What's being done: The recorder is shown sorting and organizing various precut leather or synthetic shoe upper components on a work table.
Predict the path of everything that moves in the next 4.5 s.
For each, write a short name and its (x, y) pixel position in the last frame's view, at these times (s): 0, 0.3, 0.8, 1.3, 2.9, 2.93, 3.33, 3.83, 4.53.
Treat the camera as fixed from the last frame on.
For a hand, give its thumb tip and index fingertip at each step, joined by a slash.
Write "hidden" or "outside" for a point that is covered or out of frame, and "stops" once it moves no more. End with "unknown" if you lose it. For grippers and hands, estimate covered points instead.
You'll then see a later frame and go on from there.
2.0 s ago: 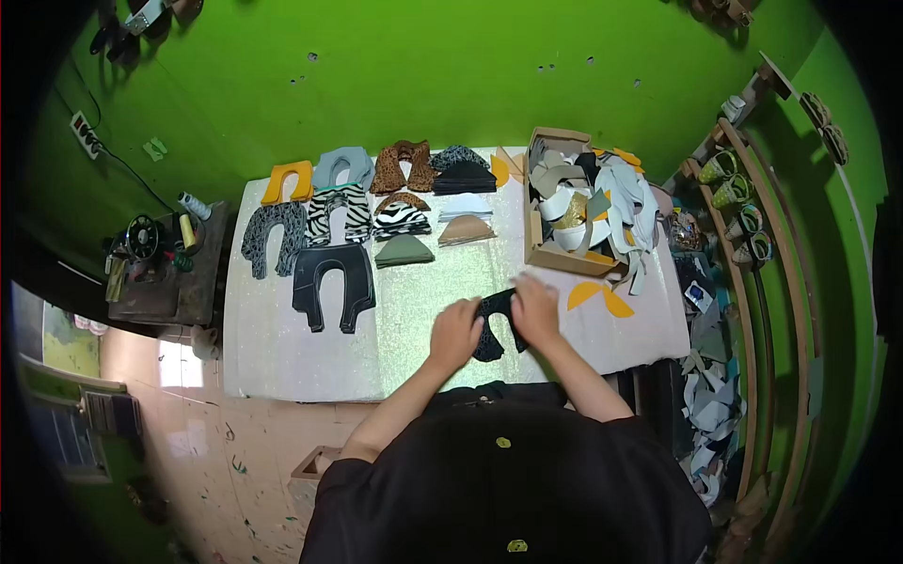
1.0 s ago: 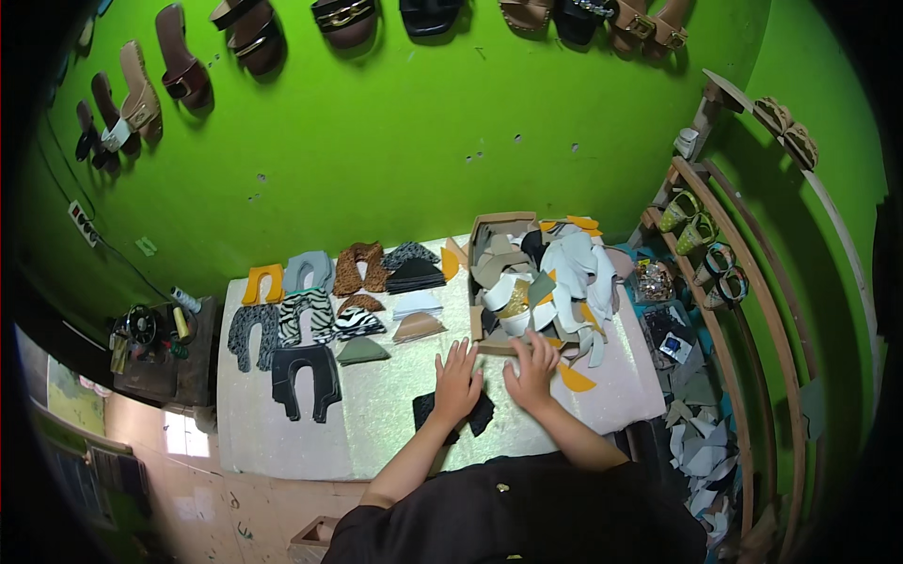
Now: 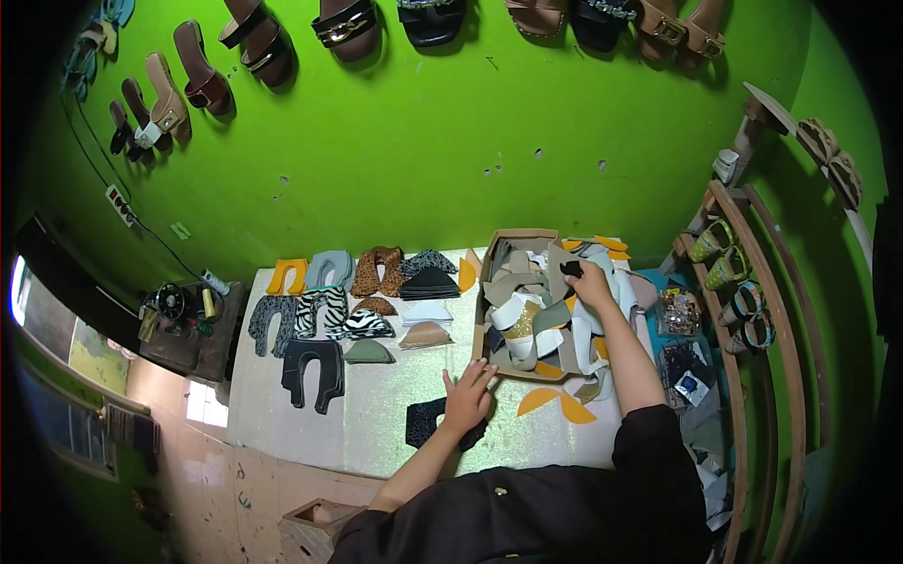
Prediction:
black patterned U-shaped upper: (571, 268) (573, 247) (550, 394) (538, 421) (477, 430) (477, 430) (486, 423) (446, 421) (440, 410)
black patterned U-shaped upper: hidden (584, 283) (547, 427) hidden (576, 427) stops
left hand: (487, 396)/(495, 368) (486, 393)/(494, 368) (527, 402)/(525, 374) (522, 432)/(525, 419) (467, 472)/(466, 452) (467, 472)/(466, 451) (475, 468)/(473, 448) (431, 442)/(428, 431) (423, 439)/(417, 423)
right hand: (565, 281)/(568, 271) (588, 257)/(594, 249) (555, 404)/(551, 379) (547, 438)/(553, 382) (506, 416)/(496, 415) (506, 415)/(496, 414) (515, 408)/(505, 407) (491, 433)/(475, 419) (478, 420)/(470, 402)

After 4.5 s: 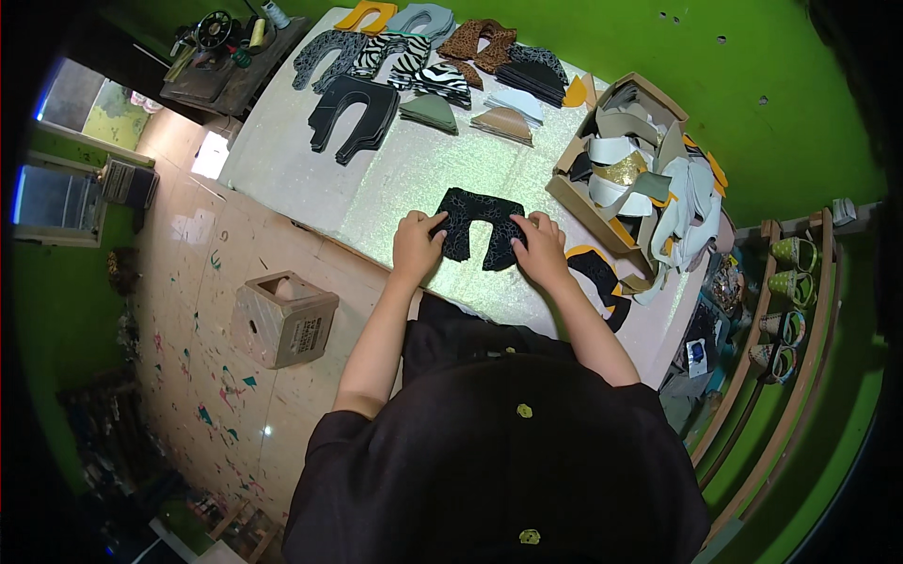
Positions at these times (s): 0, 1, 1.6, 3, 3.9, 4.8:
black patterned U-shaped upper: (600, 278) (586, 275) (491, 286) (445, 259) (497, 211) hidden
left hand: (442, 236)/(445, 214) (507, 297)/(514, 292) (485, 301)/(484, 289) (445, 278)/(454, 249) (473, 227)/(476, 194) (562, 242)/(581, 206)
right hand: (515, 243)/(516, 219) (585, 278)/(587, 270) (488, 282)/(497, 268) (459, 267)/(460, 258) (488, 240)/(500, 212) (630, 233)/(664, 212)

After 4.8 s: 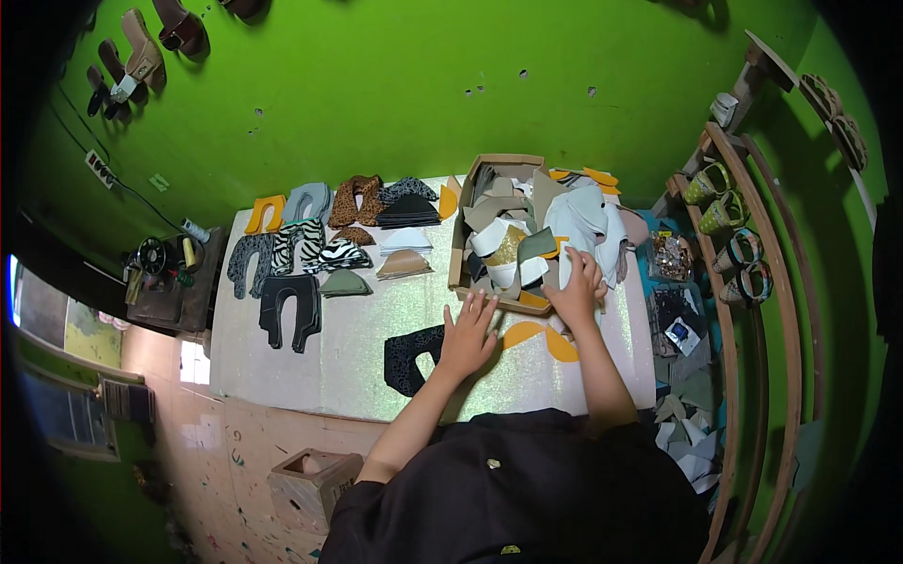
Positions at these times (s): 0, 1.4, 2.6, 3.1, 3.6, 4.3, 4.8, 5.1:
black patterned U-shaped upper: hidden (558, 237) (560, 249) (538, 263) (520, 272) (494, 277) (506, 304) (522, 324)
left hand: (492, 334)/(490, 298) (498, 262)/(500, 253) (546, 252)/(542, 256) (520, 271)/(519, 267) (493, 281)/(493, 275) (464, 290)/(460, 288) (494, 324)/(493, 320) (494, 318)/(496, 318)
right hand: (546, 290)/(563, 255) (584, 250)/(591, 237) (581, 258)/(597, 239) (543, 261)/(543, 251) (549, 291)/(538, 253) (552, 253)/(545, 208) (521, 321)/(524, 318) (549, 317)/(554, 319)

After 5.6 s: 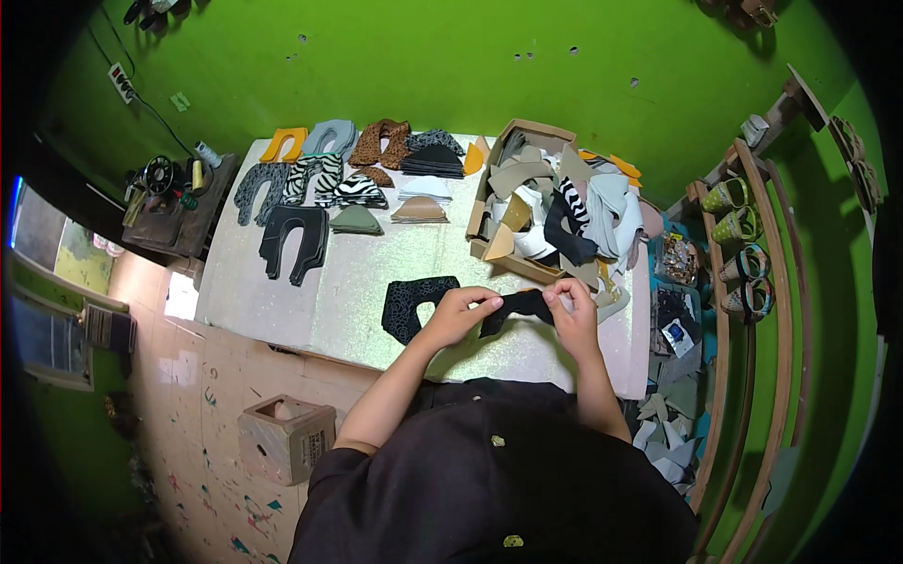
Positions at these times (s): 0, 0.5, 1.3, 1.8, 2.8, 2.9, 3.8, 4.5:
black patterned U-shaped upper: (519, 306) (522, 297) (437, 293) (449, 296) (419, 287) (429, 294) (433, 292) hidden
left hand: (501, 303)/(502, 306) (509, 303)/(512, 296) (408, 298)/(406, 294) (417, 297)/(414, 293) (418, 295)/(415, 291) (414, 302)/(411, 298) (428, 312)/(426, 279) (426, 315)/(426, 285)
right hand: (546, 294)/(554, 296) (515, 312)/(528, 294) (450, 302)/(460, 304) (477, 301)/(483, 304) (421, 292)/(427, 264) (438, 276)/(440, 273) (436, 310)/(435, 276) (438, 310)/(447, 282)

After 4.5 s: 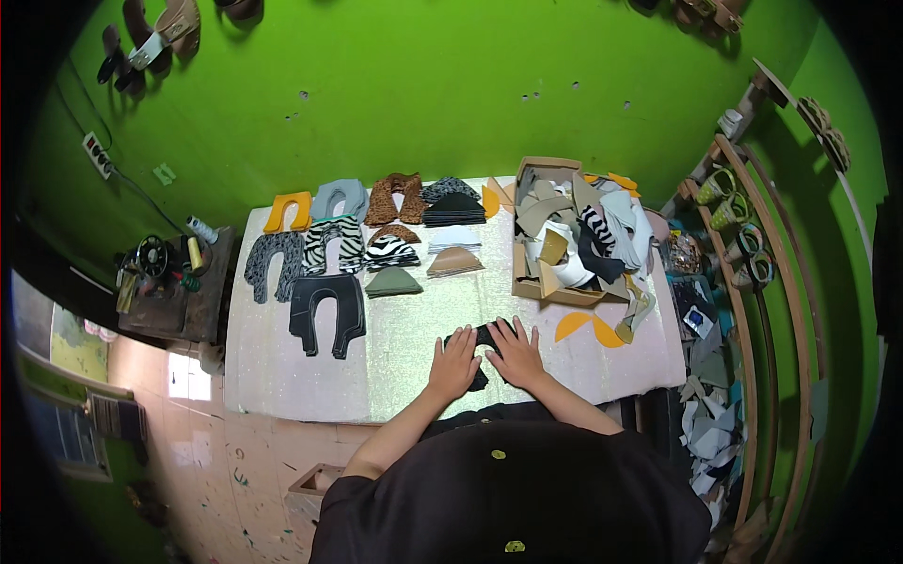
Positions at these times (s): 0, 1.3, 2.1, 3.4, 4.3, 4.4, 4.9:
black patterned U-shaped upper: (600, 261) (610, 236) (524, 321) (482, 340) hidden hidden hidden
left hand: (480, 361)/(473, 333) (481, 336)/(480, 322) (484, 372)/(487, 343) (481, 361)/(470, 323) (476, 354)/(465, 323) (472, 367)/(465, 336) (477, 371)/(462, 341)
right hand: (490, 354)/(493, 326) (622, 251)/(626, 246) (545, 327)/(540, 314) (491, 362)/(485, 319) (490, 351)/(481, 332) (490, 350)/(480, 326) (482, 353)/(480, 321)

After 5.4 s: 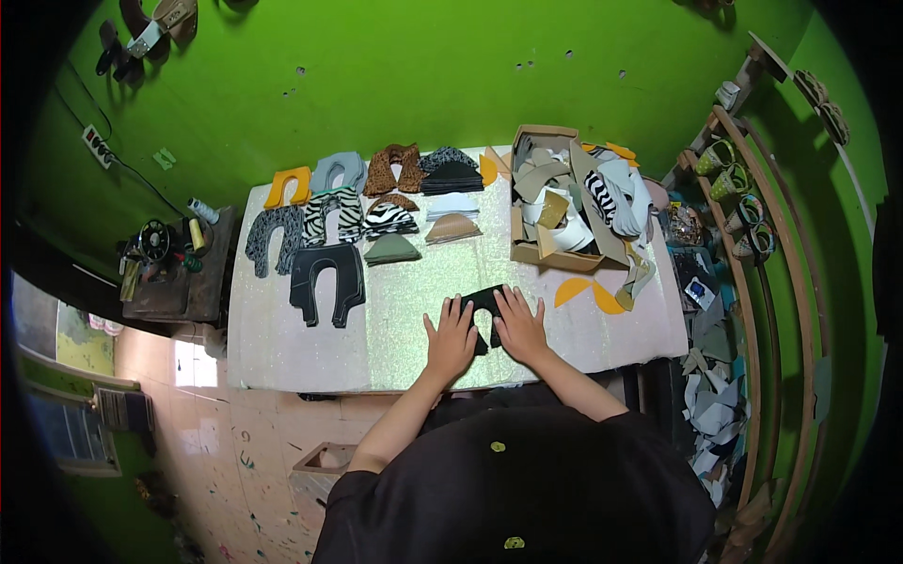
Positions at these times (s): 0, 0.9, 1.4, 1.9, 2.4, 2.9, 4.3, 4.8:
stack of black patterned U-shaped uppers: (484, 302) (484, 302) (470, 312) (470, 314) (475, 312) (474, 305) (278, 301) (275, 300)
left hand: (476, 330)/(468, 304) (496, 321)/(485, 293) (458, 326)/(423, 319) (452, 316)/(433, 325) (464, 314)/(439, 316) (456, 332)/(447, 308) (269, 297)/(259, 288) (277, 301)/(270, 286)
right hand: (496, 322)/(497, 294) (561, 290)/(560, 275) (497, 321)/(507, 303) (495, 322)/(509, 299) (495, 323)/(507, 302) (479, 317)/(488, 290) (289, 306)/(305, 293) (292, 323)/(288, 301)

